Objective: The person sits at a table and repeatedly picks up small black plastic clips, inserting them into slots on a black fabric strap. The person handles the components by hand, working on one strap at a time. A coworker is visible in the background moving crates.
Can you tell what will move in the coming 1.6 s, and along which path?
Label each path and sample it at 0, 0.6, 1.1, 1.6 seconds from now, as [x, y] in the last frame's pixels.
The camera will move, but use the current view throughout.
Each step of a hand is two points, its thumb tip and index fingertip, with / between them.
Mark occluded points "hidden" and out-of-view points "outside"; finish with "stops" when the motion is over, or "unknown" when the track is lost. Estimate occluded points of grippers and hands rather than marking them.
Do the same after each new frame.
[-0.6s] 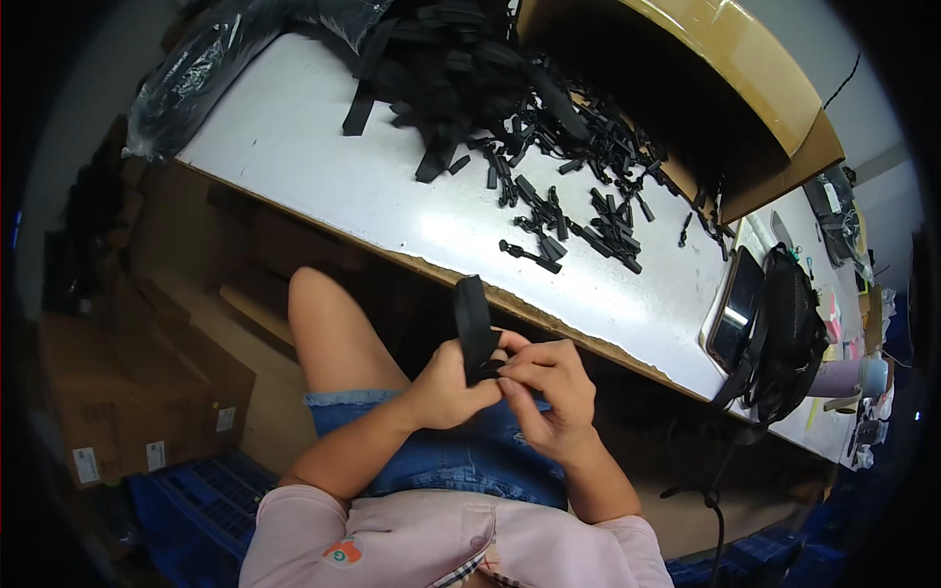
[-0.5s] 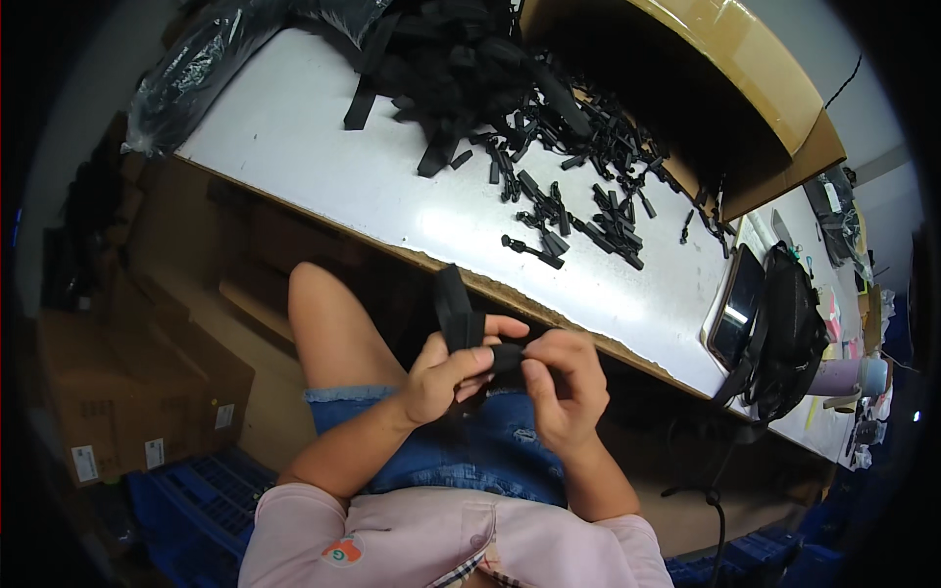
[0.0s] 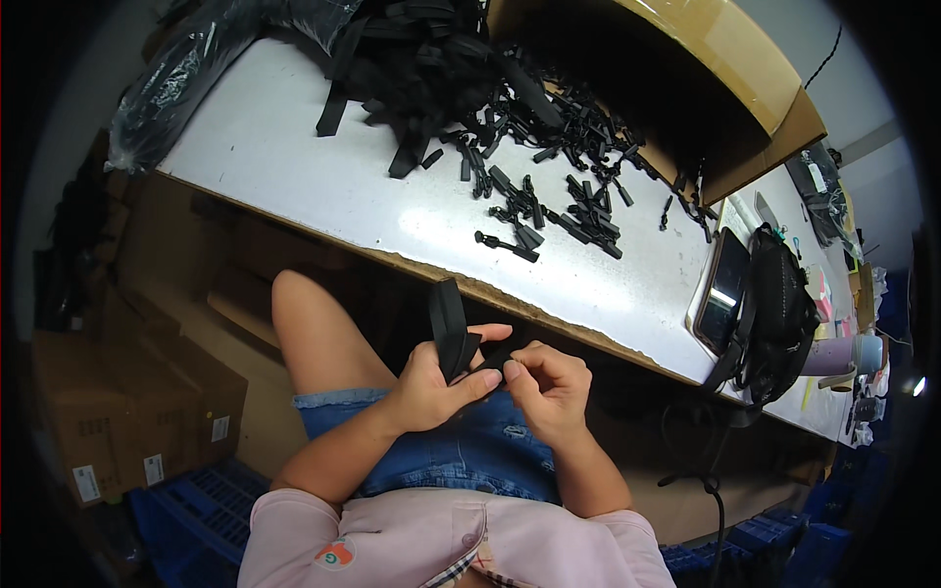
black fabric strap: [454, 335] [400, 317] [424, 318] [436, 327]
small black plastic clip: [506, 245] [506, 245] [472, 298] [493, 309]
left hand: [496, 375]/[501, 336] [447, 324]/[451, 321] [474, 328]/[474, 321] [490, 344]/[490, 338]
right hand: [507, 368]/[507, 368] [474, 270]/[481, 268] [494, 327]/[499, 312] [506, 341]/[512, 326]

